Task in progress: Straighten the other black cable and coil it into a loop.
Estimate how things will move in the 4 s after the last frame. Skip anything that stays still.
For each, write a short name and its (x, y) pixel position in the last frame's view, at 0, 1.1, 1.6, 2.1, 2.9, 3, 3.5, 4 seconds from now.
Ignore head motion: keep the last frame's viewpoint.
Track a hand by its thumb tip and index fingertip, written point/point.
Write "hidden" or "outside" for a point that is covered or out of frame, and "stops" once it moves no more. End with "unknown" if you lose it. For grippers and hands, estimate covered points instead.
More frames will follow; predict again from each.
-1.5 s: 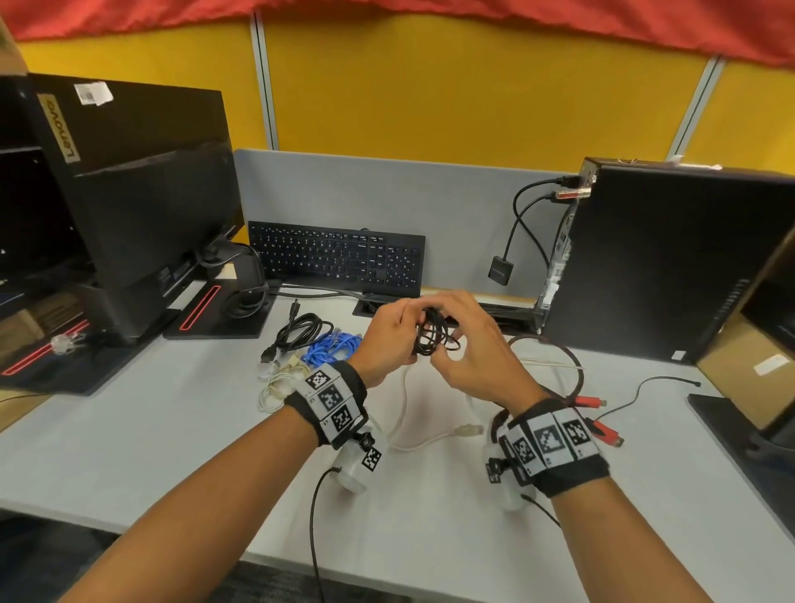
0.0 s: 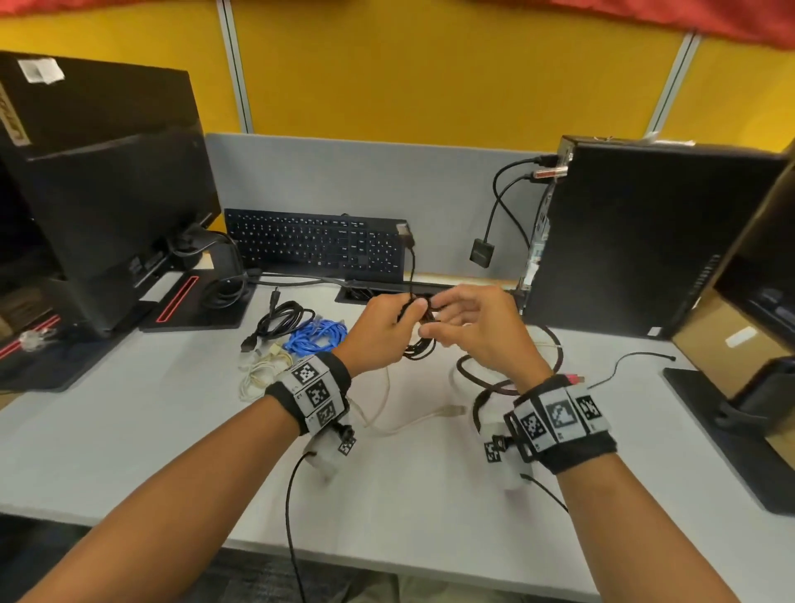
thin black USB cable: (420, 333) (413, 316) (408, 326) (410, 362) (430, 313) (429, 307) (427, 288) (416, 282)
left hand: (421, 298)/(418, 325) (403, 276)/(404, 307) (409, 283)/(424, 307) (436, 327)/(409, 344) (423, 287)/(418, 298) (421, 279)/(418, 283) (421, 272)/(431, 282) (407, 263)/(422, 264)
right hand: (419, 327)/(430, 311) (413, 306)/(411, 304) (417, 301)/(419, 301) (426, 314)/(421, 314) (431, 274)/(434, 298) (430, 276)/(424, 291) (433, 280)/(442, 267) (422, 281)/(422, 271)

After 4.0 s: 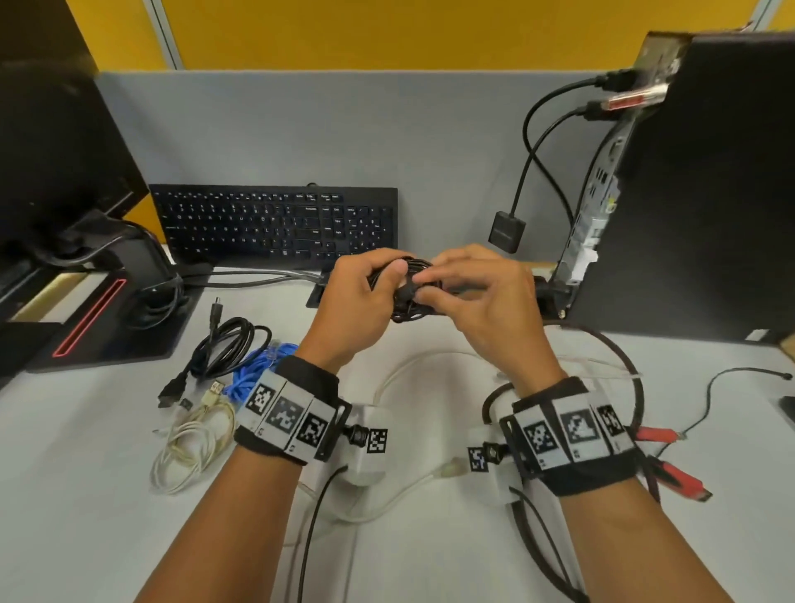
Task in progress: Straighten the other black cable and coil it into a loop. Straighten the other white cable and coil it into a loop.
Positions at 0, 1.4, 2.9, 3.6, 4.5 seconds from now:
thin black USB cable: (411, 292) (427, 282) (335, 302) (354, 348) (361, 359)
white USB cable: (388, 383) (388, 383) (388, 383) (388, 383) (380, 228)
left hand: (396, 262)/(421, 262) (427, 275)/(428, 251) (321, 294)/(316, 264) (349, 327)/(335, 341) (296, 200)/(316, 245)
right hand: (422, 291)/(420, 275) (441, 255)/(436, 230) (403, 318)/(414, 292) (446, 462)/(436, 461) (422, 284)/(416, 293)

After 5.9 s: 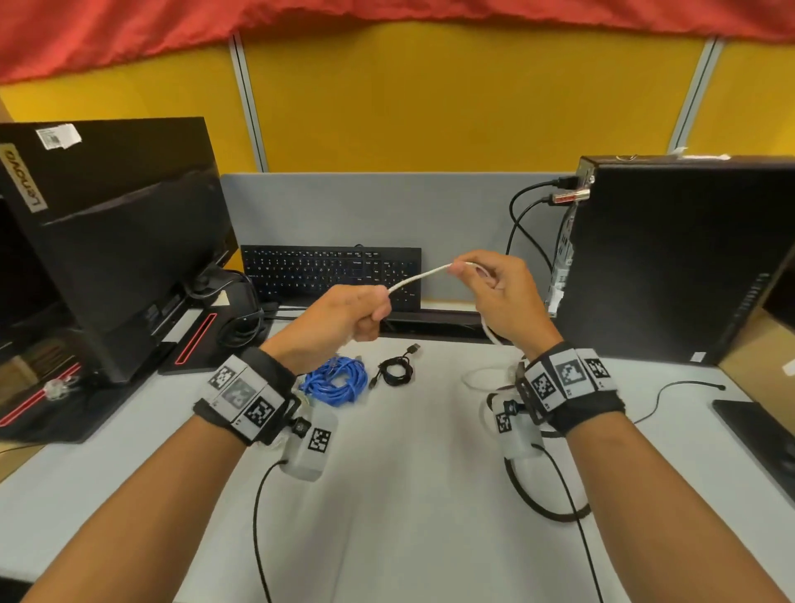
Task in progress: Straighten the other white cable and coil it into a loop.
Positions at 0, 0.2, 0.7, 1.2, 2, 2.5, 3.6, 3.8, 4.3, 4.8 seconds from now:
white USB cable: (422, 275) (396, 265) (435, 291) (430, 314) (412, 318) (422, 287) (395, 268) (381, 295) (447, 308) (449, 317)
left hand: (381, 288)/(376, 320) (358, 245)/(363, 262) (417, 289)/(417, 311) (417, 274)/(415, 299) (401, 260)/(413, 281) (411, 261)/(404, 285) (367, 267)/(360, 291) (369, 269)/(359, 290) (435, 286)/(415, 316) (447, 299)/(455, 335)
right hand: (455, 261)/(443, 268) (424, 289)/(411, 277) (418, 292)/(427, 294) (419, 320)/(416, 328) (417, 326)/(405, 325) (455, 286)/(444, 270) (491, 291)/(477, 301) (484, 321)/(486, 339) (460, 283)/(453, 307) (470, 288)/(461, 312)

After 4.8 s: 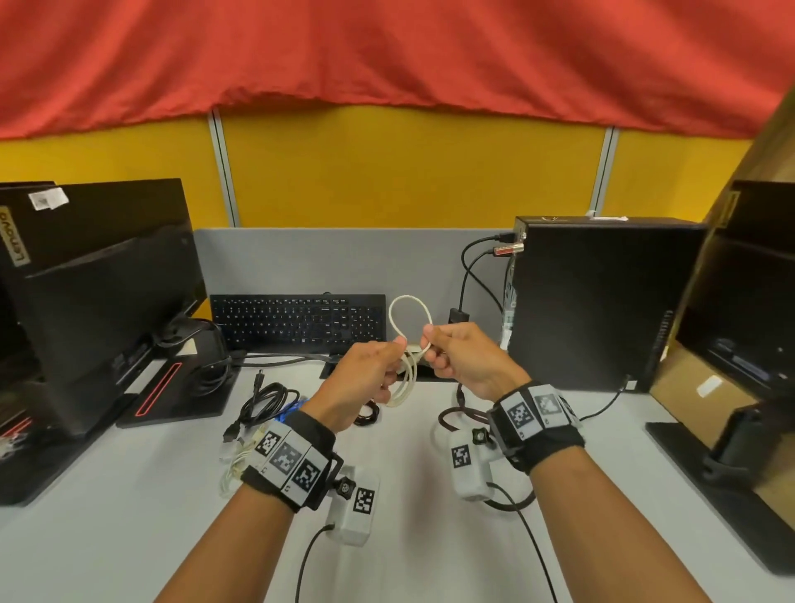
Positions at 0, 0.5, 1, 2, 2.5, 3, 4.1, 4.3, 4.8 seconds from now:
white USB cable: (407, 354) (399, 382) (375, 354) (359, 354) (381, 382) (397, 395) (416, 370) (417, 370) (417, 377)
left hand: (405, 338)/(413, 369) (407, 351)/(401, 390) (374, 334)/(391, 362) (327, 328)/(336, 345) (395, 363)/(382, 377) (402, 391)/(389, 399) (401, 353)/(413, 380) (400, 358)/(419, 375) (401, 367)/(409, 386)
right hand: (426, 328)/(419, 350) (407, 338)/(406, 365) (389, 372)/(378, 356) (502, 316)/(491, 320) (526, 306)/(512, 291) (535, 293)/(525, 287) (413, 344)/(410, 379) (403, 377)/(406, 367) (420, 372)/(411, 372)

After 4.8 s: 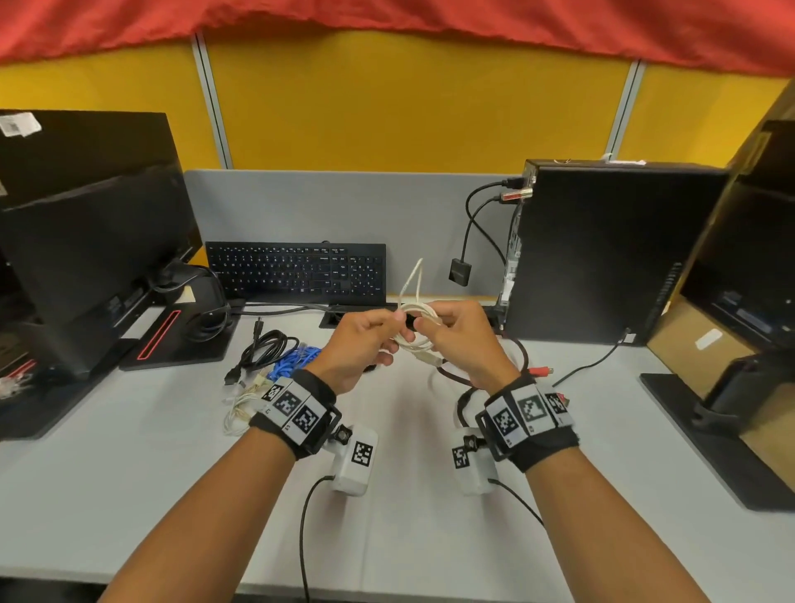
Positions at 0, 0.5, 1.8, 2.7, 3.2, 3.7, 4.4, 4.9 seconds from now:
white USB cable: (416, 323) (388, 314) (438, 360) (427, 348) (427, 365) (417, 353) (414, 336) (416, 338)
left hand: (401, 313)/(408, 332) (371, 308)/(378, 314) (425, 347)/(441, 309) (420, 336)/(433, 301) (416, 347)/(429, 336) (412, 341)/(424, 331) (412, 328)/(406, 339) (417, 347)/(413, 323)
right hand: (419, 318)/(410, 318) (492, 276)/(486, 282) (441, 321)/(449, 302) (431, 338)/(424, 324) (420, 363)/(424, 356) (413, 362)/(420, 335) (423, 344)/(415, 325) (429, 306)/(416, 309)

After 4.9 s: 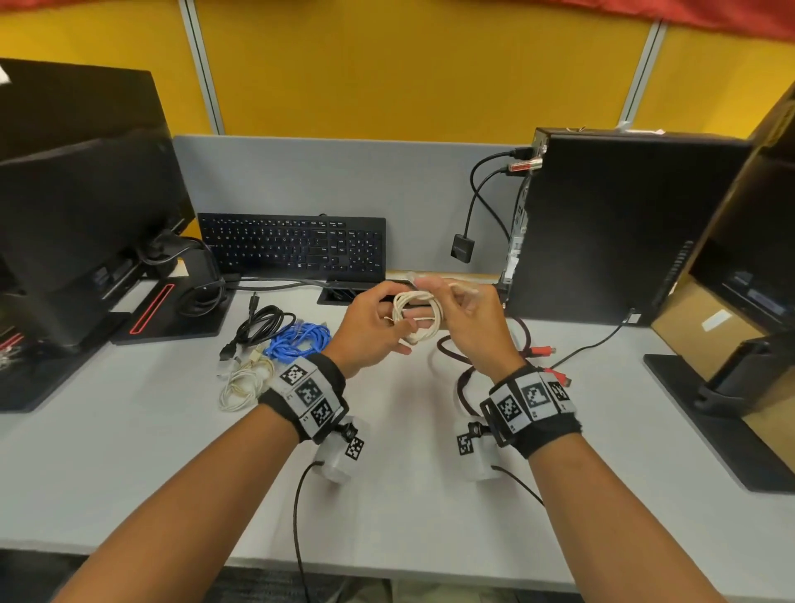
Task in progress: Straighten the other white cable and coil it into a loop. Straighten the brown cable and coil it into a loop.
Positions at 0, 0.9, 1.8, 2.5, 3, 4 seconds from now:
white USB cable: (416, 315) (400, 335) (365, 375) (361, 361) (358, 365) (351, 374)
brown cable with red plugs: (472, 367) (472, 367) (472, 367) (473, 370) (463, 377) (493, 328)
left hand: (417, 324)/(414, 299) (400, 324)/(392, 315) (351, 364)/(351, 347) (355, 384)/(354, 378) (423, 391)/(419, 385) (419, 347)/(379, 345)
right hand: (431, 281)/(416, 285) (406, 332)/(402, 301) (395, 351)/(393, 310) (457, 355)/(461, 353) (487, 332)/(492, 323) (550, 292)/(540, 283)

